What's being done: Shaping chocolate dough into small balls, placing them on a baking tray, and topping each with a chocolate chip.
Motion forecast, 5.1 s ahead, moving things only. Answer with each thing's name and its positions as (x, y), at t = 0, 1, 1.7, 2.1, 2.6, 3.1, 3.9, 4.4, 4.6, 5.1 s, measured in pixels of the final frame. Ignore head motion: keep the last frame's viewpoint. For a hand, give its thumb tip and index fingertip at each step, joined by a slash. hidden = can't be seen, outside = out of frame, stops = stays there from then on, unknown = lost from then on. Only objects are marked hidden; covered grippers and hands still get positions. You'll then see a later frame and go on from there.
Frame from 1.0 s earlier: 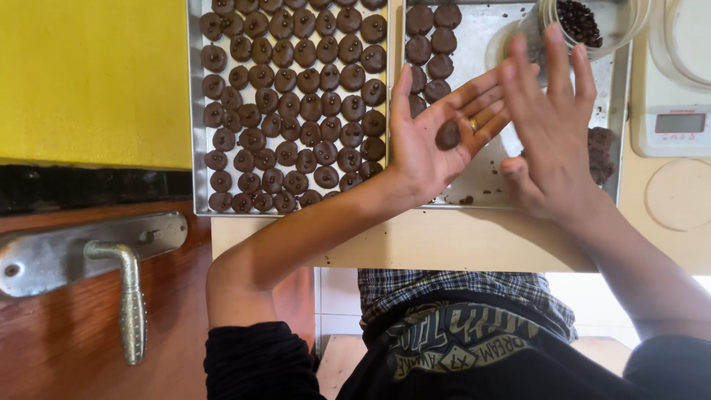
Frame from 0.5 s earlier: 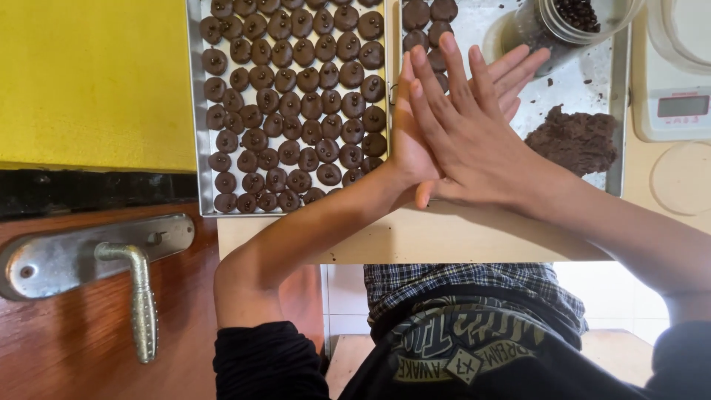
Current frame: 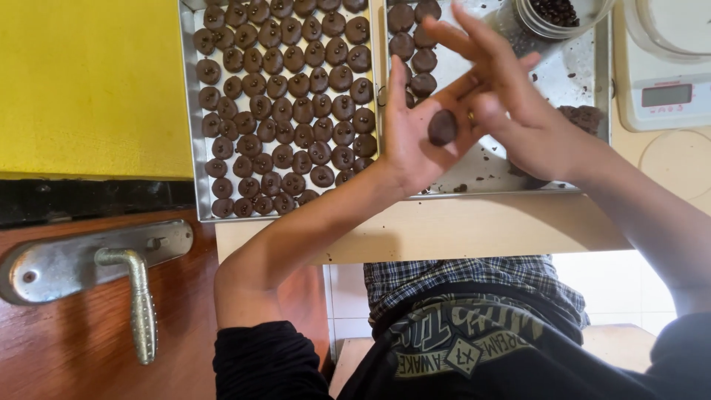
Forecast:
round chocolate dough ball: (442, 127) (437, 135) (428, 134) (430, 132) (430, 132) (430, 132) (430, 132) hidden hidden hidden
small crumbly clump of chocolate dough: hidden hidden hidden hidden hidden hidden (550, 94) (444, 125) (442, 129) (433, 117)
left hand: (395, 53)/(495, 67) (343, 82)/(390, 48) (352, 82)/(397, 53) (355, 79)/(403, 57) (359, 76)/(410, 64) (361, 76)/(412, 66) (378, 69)/(433, 61) (424, 61)/(500, 71) (427, 62)/(501, 77) (389, 59)/(474, 59)
right hand: (486, 104)/(451, 22) (439, 126)/(436, 115) (431, 149)/(432, 122) (513, 116)/(518, 96) (562, 145)/(560, 103) (567, 122)/(575, 113) (558, 89)/(563, 89) (456, 118)/(455, 122) (458, 117)/(462, 118) (588, 148)/(590, 104)

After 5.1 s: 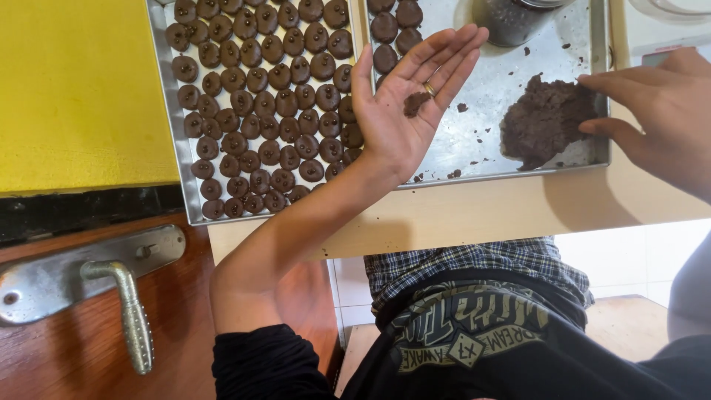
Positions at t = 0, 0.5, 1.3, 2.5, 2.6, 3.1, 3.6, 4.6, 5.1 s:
left hand: (365, 43)/(455, 38) (369, 43)/(455, 40) (373, 42)/(457, 40) (385, 46)/(460, 48) stops
right hand: (584, 123)/(586, 77) (585, 115)/(593, 79) (588, 99)/(593, 106) (430, 99)/(432, 105) (453, 88)/(450, 94) (582, 106)/(581, 81) (584, 100)/(590, 92) (557, 98)/(565, 93) (556, 78)/(564, 72)

